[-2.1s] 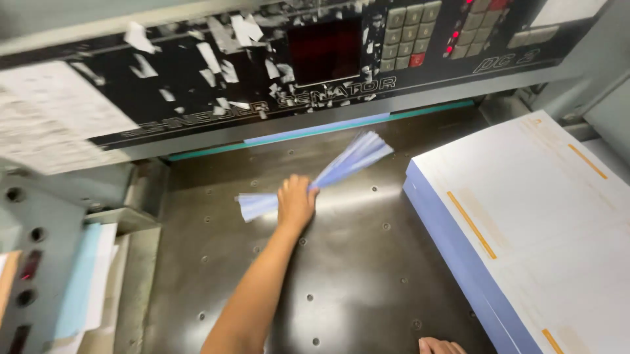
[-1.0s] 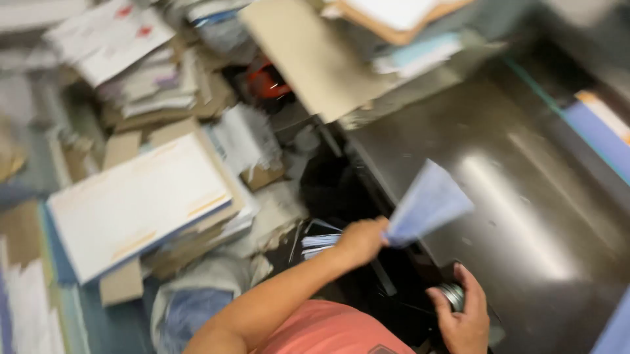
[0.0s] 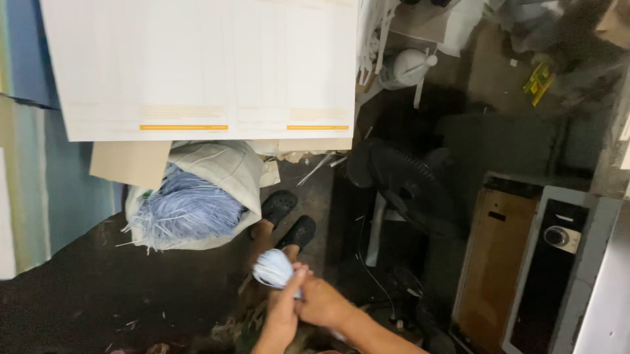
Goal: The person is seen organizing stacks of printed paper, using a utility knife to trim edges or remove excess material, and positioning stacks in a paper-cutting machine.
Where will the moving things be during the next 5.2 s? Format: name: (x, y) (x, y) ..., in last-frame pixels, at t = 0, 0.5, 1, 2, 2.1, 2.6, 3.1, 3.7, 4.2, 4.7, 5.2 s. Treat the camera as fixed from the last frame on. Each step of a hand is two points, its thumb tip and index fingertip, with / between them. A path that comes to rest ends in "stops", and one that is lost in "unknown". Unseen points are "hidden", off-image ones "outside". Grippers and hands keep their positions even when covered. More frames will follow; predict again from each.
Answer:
bundle of blue paper strips: (281, 274) (263, 224) hidden hidden hidden hidden hidden hidden hidden hidden hidden
left hand: (299, 275)/(299, 266) (248, 205)/(248, 207) (213, 266)/(187, 267) (310, 214)/(300, 205) (335, 183)/(327, 172) outside outside outside outside outside outside
right hand: (293, 299)/(292, 278) (374, 228)/(380, 214) (374, 246)/(374, 232) (502, 224)/(491, 210) (528, 223)/(518, 211) outside outside outside outside outside outside

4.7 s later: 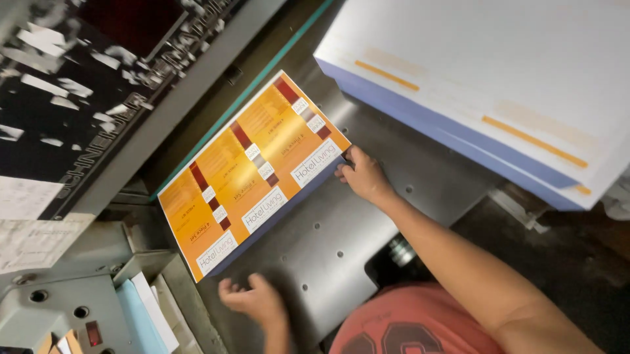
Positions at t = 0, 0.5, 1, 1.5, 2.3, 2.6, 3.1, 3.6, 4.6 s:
small blue-edged paper stack: (254, 177) (270, 196) (275, 202) (268, 210) (270, 213) (270, 210) (274, 205) (269, 193) (251, 171)
left hand: (255, 276)/(229, 279) (340, 184)/(328, 150) (332, 184)/(329, 163) (326, 186)/(319, 168) (323, 187)/(317, 170) (322, 184)/(319, 167) (334, 176)/(334, 161) (333, 165)/(335, 152) (338, 147)/(343, 128)
right hand: (343, 165)/(342, 154) (351, 179)/(348, 165) (357, 186)/(353, 173) (348, 187)/(343, 175) (348, 186)/(342, 175) (339, 167)/(339, 160) (332, 164)/(335, 157) (352, 147)/(351, 148) (351, 140)/(352, 133)

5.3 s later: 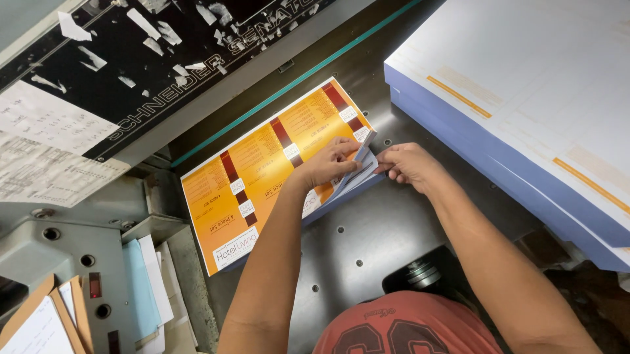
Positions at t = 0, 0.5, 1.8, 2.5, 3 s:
left hand: (361, 167)/(366, 148) (362, 168)/(367, 147) (365, 172)/(366, 145) (368, 184)/(360, 143) (372, 181)/(355, 145)
right hand: (379, 159)/(377, 162) (379, 163)/(376, 156) (383, 169)/(387, 157) (398, 146)/(390, 150) (385, 144)/(384, 150)

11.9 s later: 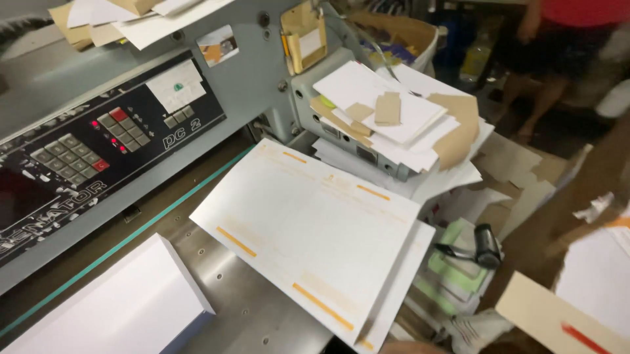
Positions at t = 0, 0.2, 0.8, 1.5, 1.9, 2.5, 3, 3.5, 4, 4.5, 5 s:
small blue-edged paper stack: (113, 305) (113, 305) (113, 305) (105, 247) (110, 243) (122, 232) (126, 229) (125, 230) (127, 231) (129, 233) (115, 241)
small cardboard piece: (388, 109) (388, 109) (346, 183) (288, 285) (263, 280) (242, 255) (239, 252) (237, 252) (233, 246) (221, 233) (218, 229)
thin metal knife blade: hidden hidden hidden (311, 270) (279, 267) (255, 246) (252, 243) (250, 244) (247, 238) (224, 222) (229, 203)
right hand: (408, 338)/(404, 323) (413, 178)/(418, 159) unknown

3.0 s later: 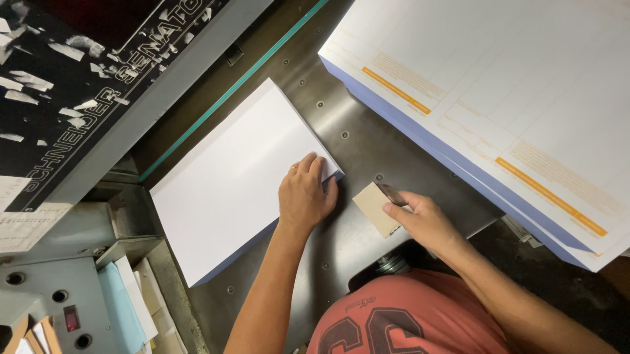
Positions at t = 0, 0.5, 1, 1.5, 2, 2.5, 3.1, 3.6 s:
small blue-edged paper stack: (244, 181) (243, 181) (246, 185) (248, 188) (235, 193) (228, 188) (225, 187) (223, 187)
small cardboard piece: (377, 209) (375, 210) (369, 200) (352, 180) stops
thin metal knife blade: (392, 195) (390, 196) (384, 185) (351, 159) (360, 136) (348, 167) stops
left hand: (331, 180)/(320, 159) (333, 177)/(319, 162) (327, 171)/(324, 165) (327, 169)/(325, 161) (334, 167)/(325, 161) stops
right hand: (387, 207)/(382, 204) (383, 208)/(381, 203) (377, 195)/(376, 194) (349, 170)/(353, 177) (361, 151)/(362, 145) (364, 159)/(359, 155) (368, 156)/(355, 153) (371, 155)/(354, 153)

